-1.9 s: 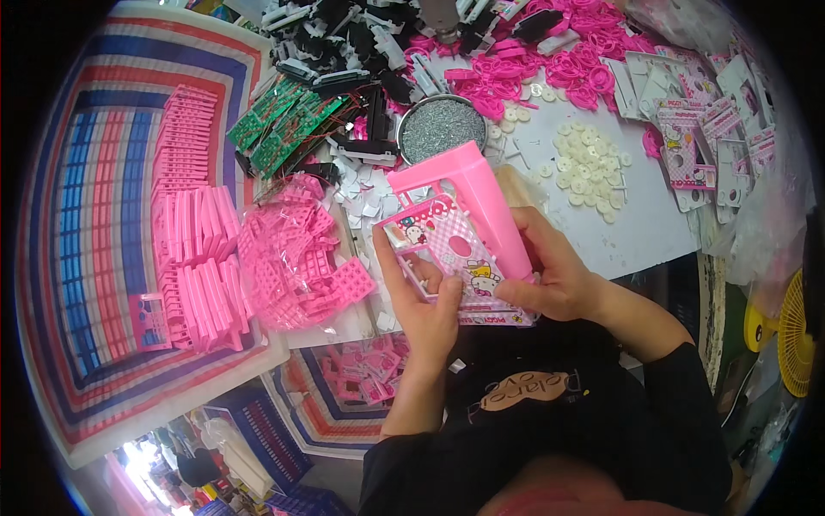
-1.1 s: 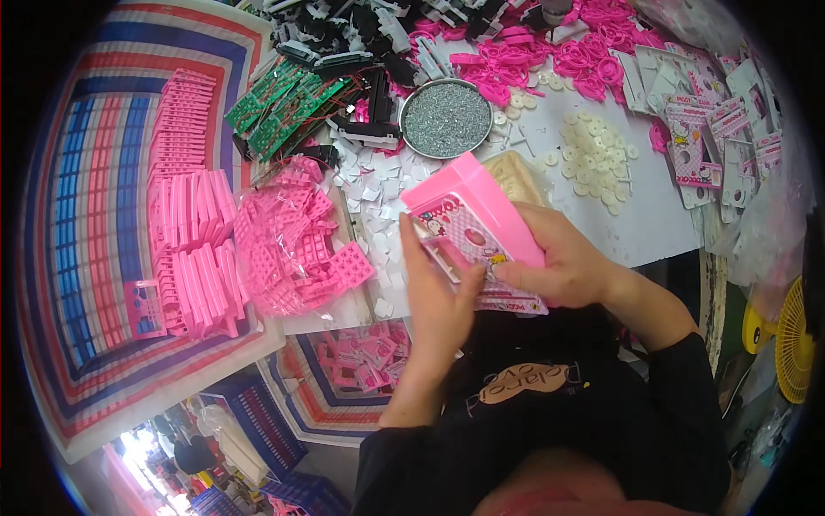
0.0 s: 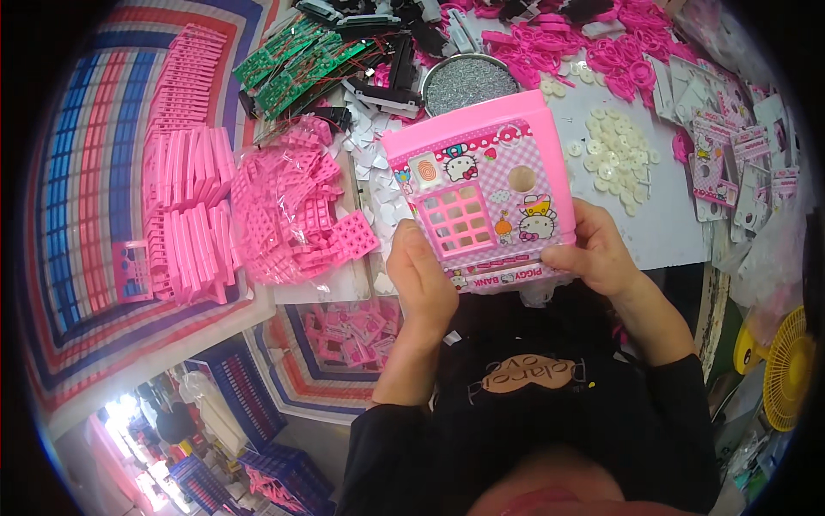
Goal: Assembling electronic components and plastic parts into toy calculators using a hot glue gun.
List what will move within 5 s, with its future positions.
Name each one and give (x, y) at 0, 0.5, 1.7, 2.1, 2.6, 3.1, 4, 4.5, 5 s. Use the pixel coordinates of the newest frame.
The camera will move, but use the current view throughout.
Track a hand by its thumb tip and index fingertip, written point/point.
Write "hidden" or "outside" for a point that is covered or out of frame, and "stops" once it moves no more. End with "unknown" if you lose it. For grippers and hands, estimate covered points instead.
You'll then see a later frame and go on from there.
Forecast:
pink plastic toy casing: (480, 191) (503, 190) (506, 211) stops
gray electric screwdriver: hidden hidden hidden hidden hidden hidden hidden (473, 72) (657, 168)
left hand: (412, 224)/(434, 235) (424, 217)/(424, 192) (505, 269)/(519, 229) (508, 193)/(496, 183) (513, 251)/(515, 225) (512, 253)/(516, 226) (488, 90)/(476, 97) (505, 200)/(507, 194) (525, 229)/(524, 225)
right hand: (544, 255)/(523, 207) (552, 185)/(530, 143) (538, 101)/(538, 97) (518, 177)/(512, 160) (544, 209)/(547, 198) (539, 209)/(537, 192) outside (437, 31)/outside (575, 209)/(569, 158)

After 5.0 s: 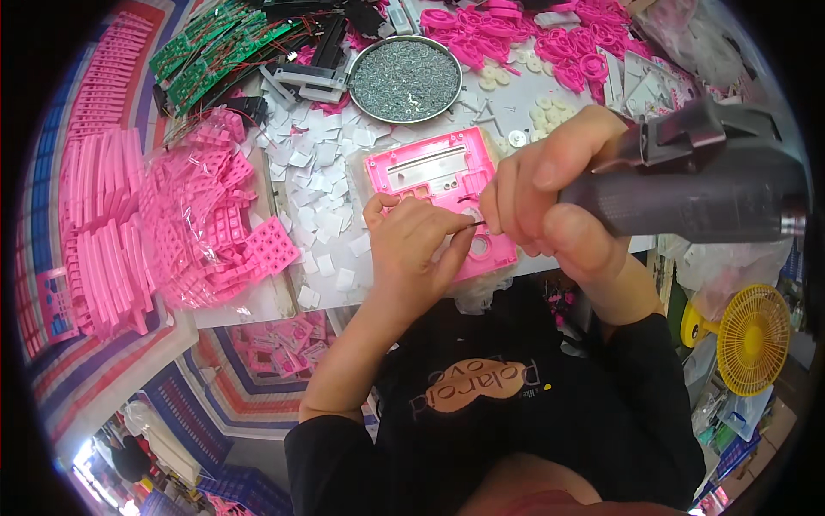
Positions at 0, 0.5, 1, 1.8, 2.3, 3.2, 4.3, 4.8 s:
gray electric screwdriver: (677, 187) (657, 188) (582, 216) (624, 38) outside stops
pink button keypad: hidden hidden hidden hidden (296, 208) (416, 215) hidden (418, 211)
green and brown circuit board with wires: hidden hidden hidden hidden hidden hidden (203, 75) (127, 92)
left hand: (466, 230)/(466, 226) (472, 235)/(461, 216) (469, 249)/(466, 237) (284, 236)/(276, 220) (294, 224)/(289, 190) (399, 247)/(398, 222) (203, 71)/(184, 86) (113, 89)/(113, 81)
right hand: (567, 226)/(556, 158) (531, 211)/(537, 167) (463, 229)/(476, 208) (567, 52)/(556, 14) (552, 91)/(618, 36) (422, 196)/(419, 183) (438, 297)/(406, 214) (443, 276)/(413, 210)

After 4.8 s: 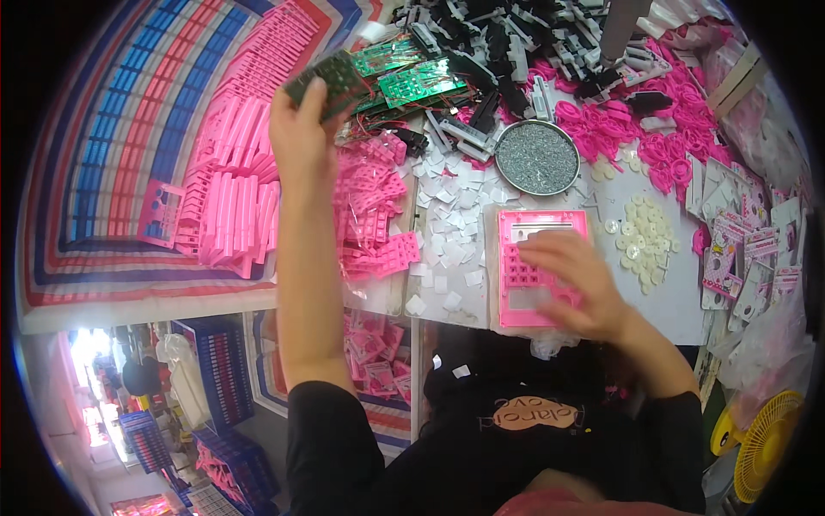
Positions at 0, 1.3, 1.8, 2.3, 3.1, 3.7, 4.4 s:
green and brown circuit board with wires: (327, 88) (473, 253) (464, 260) (526, 333) (532, 358) (531, 267) (525, 262)
left hand: (318, 79)/(314, 72) (472, 275)/(477, 269) (469, 288)/(486, 257) (504, 334)/(519, 332) (523, 372)/(539, 356) (493, 355)/(497, 324) (517, 325)/(522, 288)
right hand: (533, 311)/(526, 257) (538, 203)/(526, 201) (504, 243)/(488, 238) (670, 330)/(690, 285) (547, 384)/(526, 345) (533, 261)/(526, 241) (538, 311)/(532, 270)

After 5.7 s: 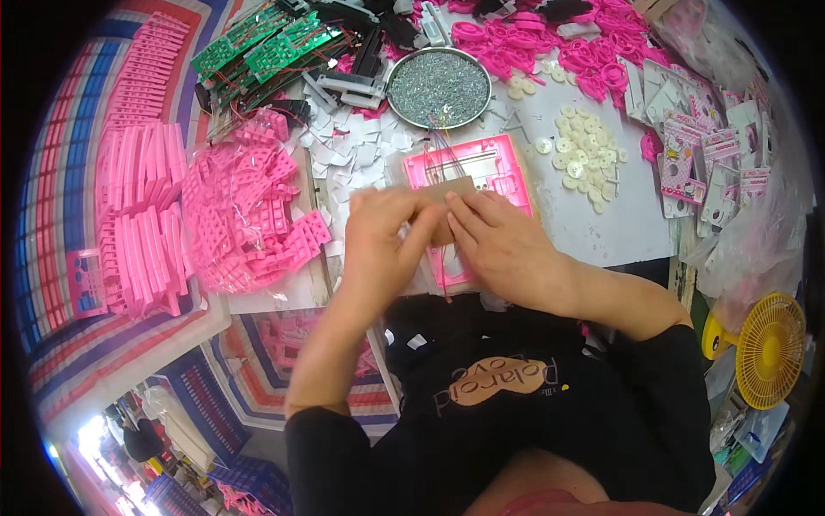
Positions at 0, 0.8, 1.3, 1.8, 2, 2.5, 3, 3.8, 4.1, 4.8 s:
gray electric screwdriver: hidden (541, 54) (553, 166) (567, 129) (552, 150) (592, 166) (594, 124) (537, 203) (544, 189) (476, 146)
left hand: (437, 211)/(429, 214) (448, 243)/(447, 240) (453, 244)/(452, 235) (454, 245)/(447, 245) (454, 245)/(446, 245) (461, 235)/(460, 230) (412, 91)/(404, 83) (427, 158)/(417, 161) (452, 253)/(448, 248) (439, 270)/(434, 269)
right hand: (476, 250)/(459, 210) (474, 111)/(442, 53) (447, 223)/(455, 180) (472, 168)/(478, 142) (443, 186)/(467, 162) (503, 226)/(493, 165) (487, 188)/(482, 142) (438, 253)/(447, 221) (466, 249)/(459, 196) (386, 208)/(404, 183)

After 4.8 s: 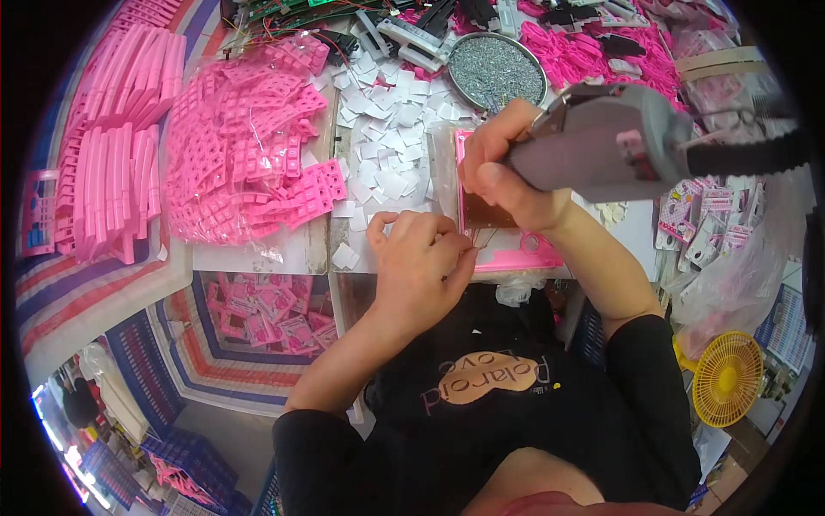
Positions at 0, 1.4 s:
left hand: (468, 252)/(465, 250) (478, 225)/(478, 214)
right hand: (471, 171)/(491, 151) (500, 213)/(498, 195)

